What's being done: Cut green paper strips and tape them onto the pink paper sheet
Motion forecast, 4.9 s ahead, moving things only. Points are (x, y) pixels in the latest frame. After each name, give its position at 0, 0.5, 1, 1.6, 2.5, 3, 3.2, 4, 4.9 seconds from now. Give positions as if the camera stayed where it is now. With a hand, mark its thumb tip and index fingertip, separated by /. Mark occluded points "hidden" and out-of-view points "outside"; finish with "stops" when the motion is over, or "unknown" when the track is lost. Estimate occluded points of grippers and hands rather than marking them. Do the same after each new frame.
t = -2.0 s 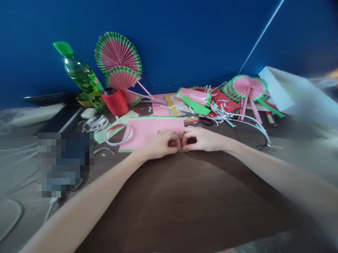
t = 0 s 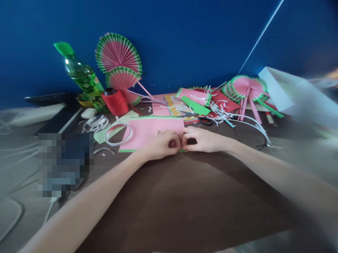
pink paper sheet with green edges: (152, 134) (152, 134) (152, 134) (152, 134) (152, 134) (152, 134) (152, 134) (152, 133) (165, 142)
left hand: (177, 149)/(177, 150) (177, 149)/(177, 150) (177, 149)/(176, 150) (178, 149)/(175, 147) (178, 147)/(178, 144) (170, 149)/(175, 144) (169, 149)/(175, 145) (168, 144)/(171, 138) (133, 116)/(138, 115)
right hand: (183, 149)/(187, 150) (183, 150)/(187, 150) (183, 149)/(188, 150) (183, 148)/(185, 146) (181, 148)/(183, 144) (177, 150)/(181, 145) (176, 146)/(181, 145) (175, 147)/(178, 143) (192, 150)/(181, 135)

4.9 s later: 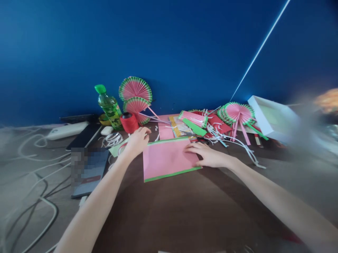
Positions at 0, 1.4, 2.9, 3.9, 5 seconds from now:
light green paper sheet: (118, 148) (118, 109) (168, 142) (158, 138) (140, 132)
black-handled scissors: (192, 138) (196, 138) (180, 117) (169, 126) (174, 126)
left hand: (146, 137)/(149, 135) (117, 109)/(116, 112) (167, 134)/(170, 130) (160, 131)/(161, 128) (138, 125)/(138, 125)
right hand: (192, 166)/(183, 153) (202, 142)/(199, 137) (187, 111)/(189, 117) (172, 129)/(168, 127) (178, 133)/(176, 128)

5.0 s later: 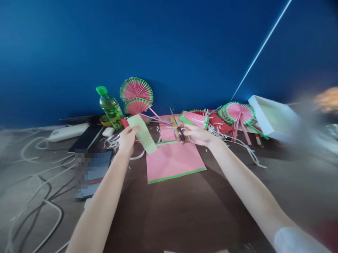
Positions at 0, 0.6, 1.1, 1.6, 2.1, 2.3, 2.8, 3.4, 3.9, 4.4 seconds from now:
light green paper sheet: (143, 134) (143, 125) (143, 125) (145, 124) (144, 125) (144, 125) (147, 123) (155, 127) (155, 129) (159, 130)
black-handled scissors: (177, 128) (174, 142) (173, 142) (173, 140) (173, 140) (173, 140) (173, 138) stops
left hand: (140, 127)/(140, 126) (134, 121)/(133, 120) (133, 120)/(132, 119) (136, 120)/(135, 118) (135, 120)/(134, 119) (135, 120)/(135, 118) (151, 129)/(143, 116) (159, 132)/(149, 118) (157, 130)/(151, 120) (166, 134)/(159, 126)
right hand: (181, 134)/(178, 129) (173, 151)/(170, 147) (172, 151)/(170, 147) (172, 149)/(172, 147) (174, 147)/(173, 147) (174, 147)/(174, 147) (173, 147)/(175, 146) (172, 146)/(173, 145) (172, 146)/(174, 146) (171, 142)/(174, 146)

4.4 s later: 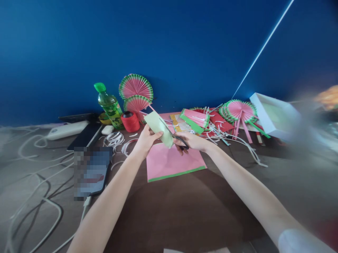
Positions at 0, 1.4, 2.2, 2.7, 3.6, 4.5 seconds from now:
light green paper sheet: (159, 129) (165, 133) (169, 135) (164, 154) (160, 149) (162, 152)
black-handled scissors: (174, 136) (174, 135) (176, 133) (182, 123) (184, 135) (183, 139)
left hand: (166, 132)/(159, 124) (163, 131)/(167, 132) (169, 134)/(171, 136) (167, 143)/(165, 146) (160, 142)/(159, 146) (164, 146)/(157, 150)
right hand: (171, 140)/(175, 144) (169, 141)/(174, 142) (170, 137)/(174, 141) (176, 130)/(177, 130) (185, 144)/(184, 143) (184, 147)/(183, 146)

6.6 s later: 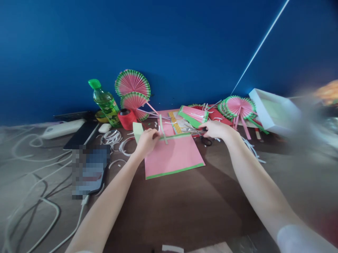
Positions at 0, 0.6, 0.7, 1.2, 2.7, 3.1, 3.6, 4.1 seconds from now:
light green paper sheet: (138, 132) (144, 129) (145, 128) (145, 128) (143, 136) (146, 140) (149, 137) (149, 127)
short light green paper strip: hidden (172, 131) (172, 135) (173, 132) (169, 131) (173, 131) (174, 157) (178, 162)
left hand: (158, 137)/(159, 138) (172, 135)/(169, 138) (171, 134)/(170, 138) (171, 136)/(171, 137) (170, 137)/(167, 141) (147, 141)/(147, 144) (151, 134)/(152, 136) (151, 130)/(153, 131)
right hand: (205, 135)/(198, 128) (174, 130)/(176, 133) (172, 132)/(174, 135) (174, 131)/(176, 133) (169, 135)/(173, 140) (176, 136)/(179, 138) (179, 156)/(177, 158) (181, 162)/(180, 162)

